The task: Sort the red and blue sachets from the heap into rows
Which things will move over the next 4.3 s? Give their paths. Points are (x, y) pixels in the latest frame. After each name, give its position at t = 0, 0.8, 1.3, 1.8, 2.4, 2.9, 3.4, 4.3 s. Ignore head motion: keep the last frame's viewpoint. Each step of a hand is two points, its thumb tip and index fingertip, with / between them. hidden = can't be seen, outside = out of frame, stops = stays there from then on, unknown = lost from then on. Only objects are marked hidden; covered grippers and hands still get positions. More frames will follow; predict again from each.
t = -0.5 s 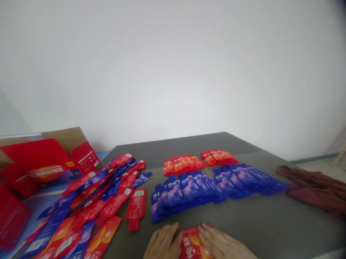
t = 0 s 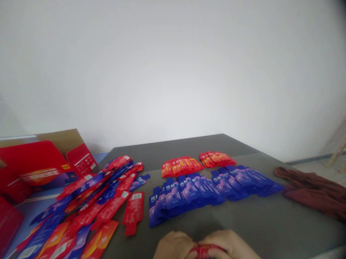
red sachet: (204, 251) (187, 204) (185, 171) (174, 168) (173, 169) hidden hidden hidden
red sachet: (134, 211) (134, 211) (134, 211) (134, 211) (134, 211) (136, 208) (149, 203) (174, 195)
left hand: (199, 251)/(199, 256) (176, 198)/(169, 212) (161, 188)/(160, 199) (159, 187)/(161, 197) (134, 196)/(130, 198) (132, 211)/(132, 192) unknown
right hand: (204, 252)/(199, 258) (187, 205)/(186, 216) (186, 171)/(184, 174) (173, 167)/(169, 165) (170, 175)/(169, 165) (167, 173)/(166, 164) (158, 192)/(156, 183) (183, 186)/(182, 193)

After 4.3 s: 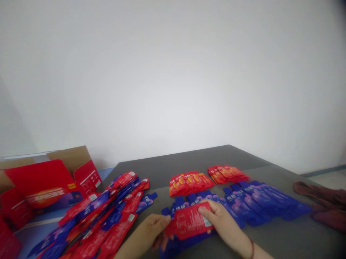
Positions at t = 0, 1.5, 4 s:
red sachet: (189, 221) (196, 216) hidden
left hand: (172, 216)/(171, 241) (180, 224)/(174, 229) (182, 195)/(176, 177)
right hand: (197, 209)/(196, 217) (205, 217)/(199, 219) (199, 193)/(196, 175)

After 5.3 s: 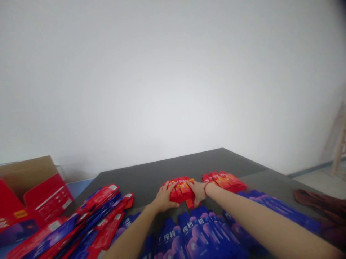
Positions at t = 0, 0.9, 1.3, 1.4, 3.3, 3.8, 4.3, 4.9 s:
long row of red sachets: (180, 191) (177, 184) (176, 183) (176, 183) (171, 185) (171, 185) (171, 185) (174, 186)
short row of red sachets: (224, 182) (224, 182) (224, 182) (224, 182) (212, 173) (208, 170) stops
left hand: (178, 208)/(174, 184) (175, 197)/(170, 179) (173, 193)/(171, 180) (171, 193)/(168, 180) (213, 184)/(207, 169) (209, 177)/(205, 170) (209, 175)/(205, 167) (171, 202)/(164, 182)
right hand: (198, 212)/(187, 181) (182, 200)/(182, 176) (176, 193)/(179, 176) (175, 192)/(178, 175) (224, 187)/(216, 168) (218, 183)/(213, 164) (216, 181)/(211, 163) (184, 203)/(183, 175)

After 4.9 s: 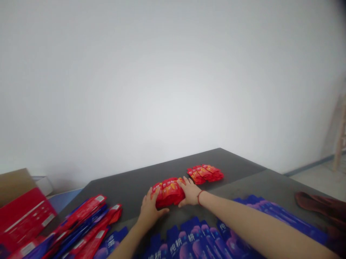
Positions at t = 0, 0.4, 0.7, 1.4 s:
long row of red sachets: (168, 193) (170, 188) (170, 185) (170, 182)
left hand: (165, 211)/(158, 190) (170, 200)/(165, 184) (170, 196)/(166, 181) (169, 193)/(165, 177)
right hand: (178, 212)/(178, 181) (174, 204)/(177, 179) (174, 200)/(177, 176) (172, 195)/(176, 174)

